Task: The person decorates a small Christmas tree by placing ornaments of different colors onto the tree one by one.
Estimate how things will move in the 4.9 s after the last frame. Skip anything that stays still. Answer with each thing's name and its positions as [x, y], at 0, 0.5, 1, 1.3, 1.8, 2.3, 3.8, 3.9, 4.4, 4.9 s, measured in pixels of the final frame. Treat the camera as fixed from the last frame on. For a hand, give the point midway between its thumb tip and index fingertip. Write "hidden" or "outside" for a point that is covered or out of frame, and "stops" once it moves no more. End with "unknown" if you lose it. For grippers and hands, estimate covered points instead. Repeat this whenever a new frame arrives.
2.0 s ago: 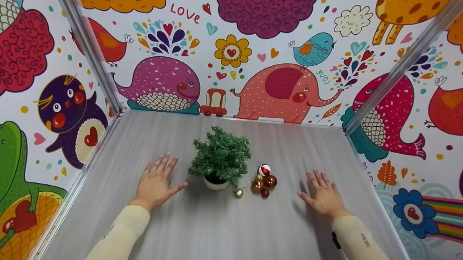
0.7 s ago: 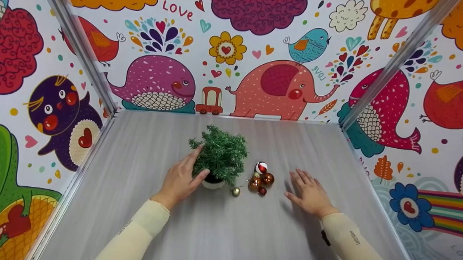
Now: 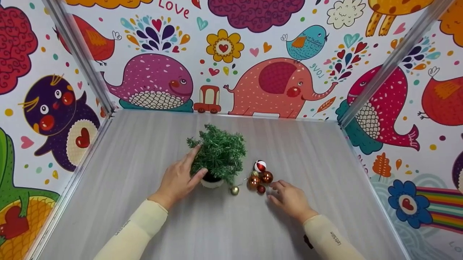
small dark red ball ornament: [261, 189] [261, 189] [261, 189] [262, 189] [262, 189] [266, 189] [241, 185] [238, 185] [231, 185] [227, 185]
right hand: [269, 195] [262, 192] [260, 193] [261, 193] [262, 193] [266, 194] [240, 189] [238, 189] [231, 189] [228, 187]

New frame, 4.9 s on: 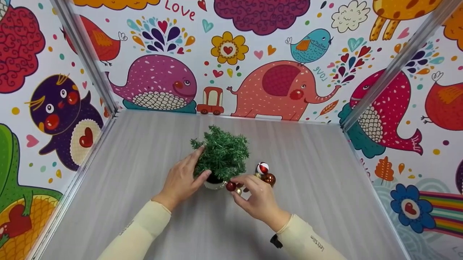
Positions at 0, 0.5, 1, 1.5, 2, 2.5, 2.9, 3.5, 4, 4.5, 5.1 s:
small dark red ball ornament: [231, 186] [230, 185] [230, 185] [230, 189] [213, 187] [213, 187] [221, 191] [221, 186] [220, 183] stops
left hand: [207, 163] [210, 169] [221, 187] [218, 185] [220, 187] [222, 187] [223, 188] [217, 180] [219, 177] stops
right hand: [232, 189] [230, 187] [231, 188] [231, 192] [231, 191] [226, 191] [225, 190] [227, 184] [225, 179] [229, 177] [230, 177]

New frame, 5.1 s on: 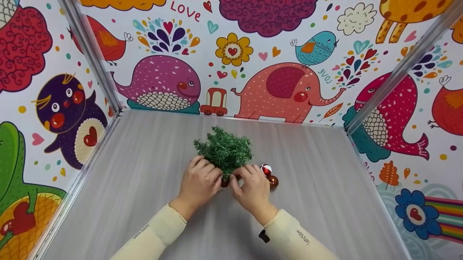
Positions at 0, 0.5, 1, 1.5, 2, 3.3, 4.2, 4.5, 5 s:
right hand: [233, 179] [231, 181] [230, 181] [229, 180] [230, 180] [277, 190] [274, 185] stops

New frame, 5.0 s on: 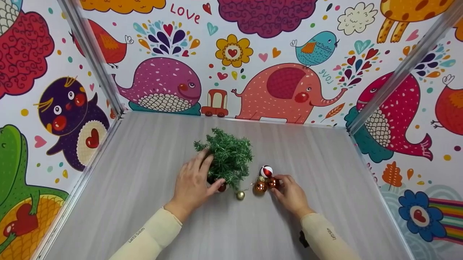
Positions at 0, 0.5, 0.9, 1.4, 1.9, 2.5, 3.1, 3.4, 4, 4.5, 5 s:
shiny copper ball ornament: [273, 183] [273, 183] [273, 183] [273, 183] [274, 184] [274, 184] [275, 183] [278, 181] [272, 182] [256, 184] [245, 185]
right hand: [273, 187] [274, 187] [274, 187] [274, 187] [274, 188] [275, 188] [276, 186] [279, 185] [273, 185] [257, 187] [247, 188]

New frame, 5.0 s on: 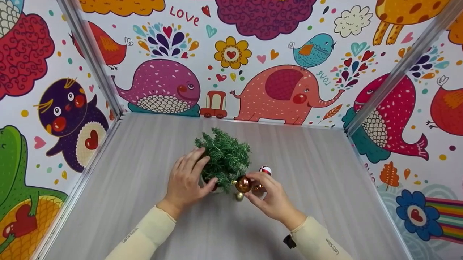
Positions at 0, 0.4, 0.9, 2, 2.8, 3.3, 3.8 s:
shiny copper ball ornament: [244, 184] [239, 186] [237, 189] [212, 191] [219, 199] [220, 199] [219, 193]
left hand: [213, 172] [223, 189] [221, 187] [218, 188] [221, 187] [220, 188] [218, 182]
right hand: [246, 188] [241, 190] [239, 193] [233, 198] [224, 194] [228, 193] [228, 186]

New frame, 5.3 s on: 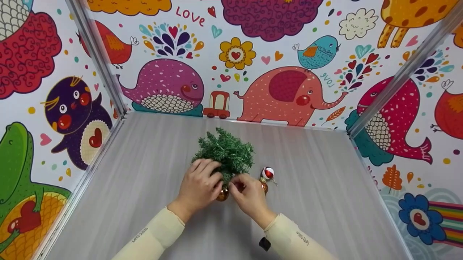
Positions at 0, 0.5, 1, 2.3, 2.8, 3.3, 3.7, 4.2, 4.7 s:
left hand: [220, 181] [220, 183] [219, 173] [217, 171] [217, 171] [216, 169] [214, 169] [214, 172] [212, 173]
right hand: [230, 187] [229, 189] [241, 189] [263, 190] stops

